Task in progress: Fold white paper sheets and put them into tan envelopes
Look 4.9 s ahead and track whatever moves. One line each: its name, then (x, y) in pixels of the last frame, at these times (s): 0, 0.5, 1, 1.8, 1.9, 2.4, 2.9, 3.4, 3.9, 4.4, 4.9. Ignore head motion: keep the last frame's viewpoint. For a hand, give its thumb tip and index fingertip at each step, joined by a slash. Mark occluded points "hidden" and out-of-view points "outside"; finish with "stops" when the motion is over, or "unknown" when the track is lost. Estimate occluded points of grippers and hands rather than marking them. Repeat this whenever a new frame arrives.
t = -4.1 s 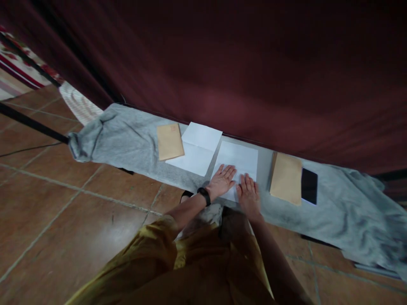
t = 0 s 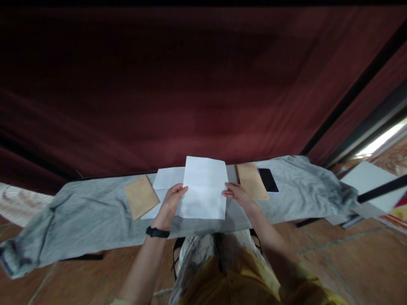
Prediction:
white paper sheet: (204, 187) (207, 160) (211, 192) (212, 197) stops
left hand: (191, 188)/(187, 190) (188, 178)/(186, 183) (196, 209)/(195, 213) (211, 206)/(211, 194) (211, 206)/(212, 194) (209, 202)/(205, 191) (211, 197)/(209, 188) (207, 200)/(207, 190) (210, 203)/(208, 193) (205, 210)/(200, 199) (218, 201)/(217, 192)
right hand: (223, 183)/(227, 186) (229, 170)/(231, 176) (231, 200)/(233, 203) (212, 199)/(208, 193) (210, 200)/(206, 193) (220, 197)/(220, 188) (220, 197)/(221, 187) (210, 197)/(209, 189) (217, 196)/(218, 187) (223, 199)/(225, 188) (219, 210)/(218, 199)

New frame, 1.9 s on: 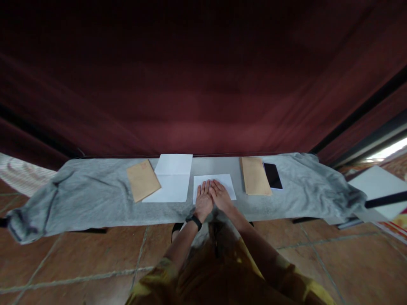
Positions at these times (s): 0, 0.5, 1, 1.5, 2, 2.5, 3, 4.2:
left hand: (212, 196)/(213, 184) (210, 191)/(207, 181) (212, 187)/(211, 178) (208, 189)/(209, 180) (211, 193)/(209, 182) (206, 199)/(202, 188) (220, 192)/(219, 182) (198, 187)/(197, 185)
right hand: (211, 190)/(208, 183) (222, 188)/(222, 179) (222, 188)/(223, 178) (212, 187)/(211, 179) (218, 187)/(220, 178) (224, 190)/(227, 180) (220, 201)/(220, 190) (216, 195)/(216, 185)

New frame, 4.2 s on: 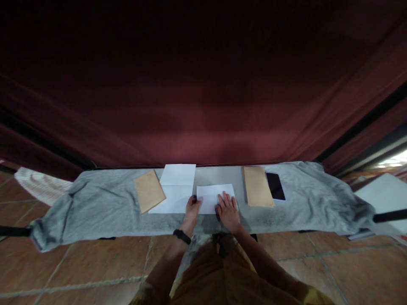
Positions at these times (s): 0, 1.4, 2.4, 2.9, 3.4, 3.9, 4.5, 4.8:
left hand: (201, 199)/(200, 196) (205, 204)/(200, 188) (212, 204)/(210, 193) (218, 201)/(215, 190) (210, 203)/(206, 192) (210, 204)/(207, 192) (217, 208)/(214, 196) (214, 215)/(211, 203)
right hand: (219, 206)/(219, 196) (220, 208)/(219, 197) (220, 200)/(220, 191) (224, 202)/(226, 191) (222, 200)/(224, 190) (220, 202)/(221, 192) (227, 205)/(230, 194) (228, 205)/(230, 194)

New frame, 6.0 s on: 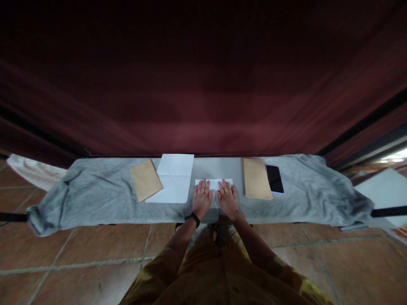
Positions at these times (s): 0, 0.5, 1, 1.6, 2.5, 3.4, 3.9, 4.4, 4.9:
white paper sheet: (214, 193) (214, 194) (214, 194) (214, 194) (214, 194) (214, 194) (215, 193) (214, 194) (216, 184)
left hand: (211, 192)/(209, 183) (211, 193)/(209, 183) (215, 196)/(216, 183) (218, 196)/(217, 184) (209, 192)/(208, 182) (216, 199)/(213, 188) (206, 203)/(203, 192) (202, 196)/(199, 192) (200, 186)/(206, 185)
right hand: (219, 193)/(219, 183) (215, 192)/(214, 183) (222, 194)/(223, 183) (222, 194)/(223, 184) (215, 193)/(216, 183) (224, 195)/(227, 185) (215, 201)/(215, 190) (220, 204)/(222, 193) (220, 193)/(216, 188)

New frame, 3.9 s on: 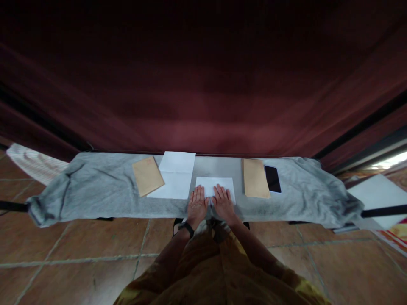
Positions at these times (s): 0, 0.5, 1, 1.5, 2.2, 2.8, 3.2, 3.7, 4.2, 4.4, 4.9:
white paper sheet: (215, 191) (214, 191) (217, 181) (220, 191) (218, 193) (217, 193) (217, 192) stops
left hand: (207, 199)/(203, 189) (202, 192)/(200, 188) (202, 182)/(207, 182) (206, 192)/(200, 178) (215, 197)/(218, 185) (217, 192)/(218, 182) (208, 194)/(203, 184) (206, 195)/(201, 186) (207, 194)/(202, 192) (211, 191)/(207, 189) (205, 193)/(199, 188)
right hand: (215, 198)/(215, 187) (220, 201)/(222, 191) (221, 189)/(217, 185) (230, 196)/(223, 201) (220, 195)/(217, 187) (223, 195)/(224, 185) (223, 194)/(224, 184) (224, 195)/(227, 185) (226, 200)/(227, 189) (213, 209)/(217, 192) (232, 187)/(226, 186)

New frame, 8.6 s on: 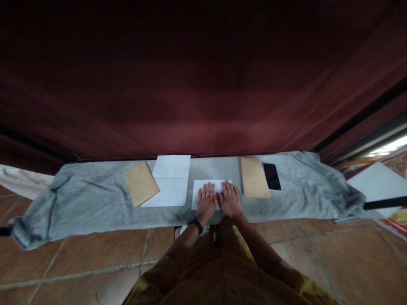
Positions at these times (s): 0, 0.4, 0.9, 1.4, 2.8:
left hand: (213, 197)/(212, 186) (211, 192)/(211, 182) (209, 195)/(212, 184) (210, 194)/(211, 184) (212, 212)/(219, 204)
right hand: (221, 194)/(223, 184) (221, 194)/(223, 184) (214, 193)/(212, 184) (229, 199)/(232, 188) (227, 210)/(229, 214)

